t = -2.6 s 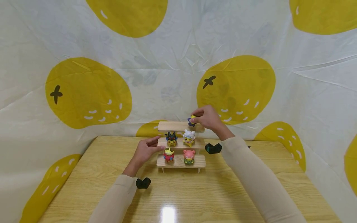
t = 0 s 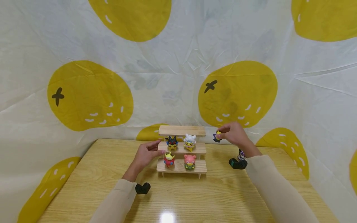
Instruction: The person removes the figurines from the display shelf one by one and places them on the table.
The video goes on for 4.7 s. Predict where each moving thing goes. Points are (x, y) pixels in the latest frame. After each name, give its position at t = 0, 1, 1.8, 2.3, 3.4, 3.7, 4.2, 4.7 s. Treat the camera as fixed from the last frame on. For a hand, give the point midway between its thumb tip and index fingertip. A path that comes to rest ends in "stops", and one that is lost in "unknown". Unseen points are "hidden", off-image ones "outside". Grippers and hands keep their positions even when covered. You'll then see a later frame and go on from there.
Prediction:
small yellow and navy figurine: (218, 136) (225, 142) (227, 143) (227, 144) (227, 147) (227, 148) stops
right hand: (220, 135) (227, 139) (229, 141) (230, 142) (230, 146) (230, 147) stops

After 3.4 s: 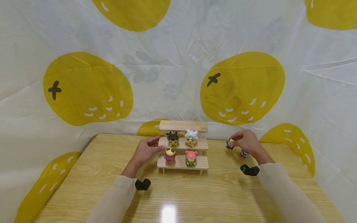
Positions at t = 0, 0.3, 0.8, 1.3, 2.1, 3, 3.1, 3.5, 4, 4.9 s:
small yellow and navy figurine: (230, 144) (230, 145) (230, 146) (229, 147) (226, 148) (226, 149) stops
right hand: (233, 143) (233, 144) (233, 144) (232, 146) (229, 146) (229, 148) (229, 148) (229, 149) (229, 149) (231, 138)

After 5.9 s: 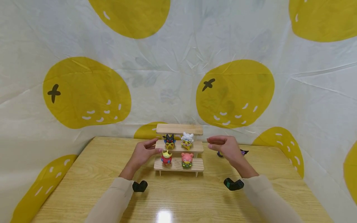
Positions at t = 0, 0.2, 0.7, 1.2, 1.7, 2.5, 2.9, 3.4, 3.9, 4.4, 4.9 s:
white-hooded Pikachu figurine: (187, 141) (187, 141) (187, 141) (187, 141) (187, 141) (186, 140) (188, 141) (194, 141) (205, 144) (213, 146) (217, 146)
right hand: (212, 143) (207, 142) (198, 141) (192, 140) (190, 141) (189, 140) (191, 141) (199, 141) (209, 144) (217, 147) (222, 148)

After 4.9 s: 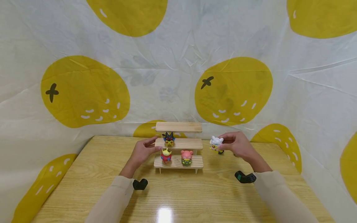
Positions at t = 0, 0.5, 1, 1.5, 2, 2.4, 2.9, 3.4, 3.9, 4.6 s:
white-hooded Pikachu figurine: (216, 144) (220, 146) (224, 146) (226, 147) (229, 148) (231, 149) (234, 150) (235, 152) (236, 153) (237, 155)
right hand: (221, 145) (224, 146) (229, 146) (232, 147) (234, 148) (236, 149) (238, 151) (241, 152) (241, 153) (242, 155)

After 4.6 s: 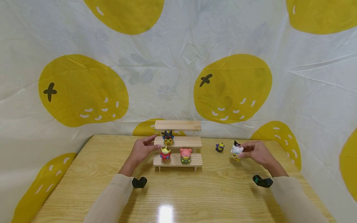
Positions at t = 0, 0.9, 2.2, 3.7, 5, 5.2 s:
white-hooded Pikachu figurine: (237, 153) (237, 155) (237, 157) (239, 159) stops
right hand: (241, 153) (242, 154) (242, 157) (244, 157) (240, 144) (235, 143)

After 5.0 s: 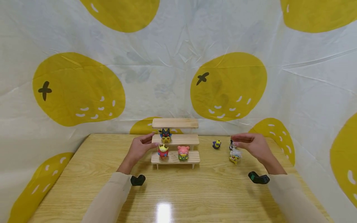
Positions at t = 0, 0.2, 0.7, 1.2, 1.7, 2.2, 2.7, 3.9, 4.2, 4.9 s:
right hand: (236, 141) (231, 140) (220, 140) (211, 140) (204, 140) (197, 139) (191, 139) (182, 135) (178, 135) (169, 132)

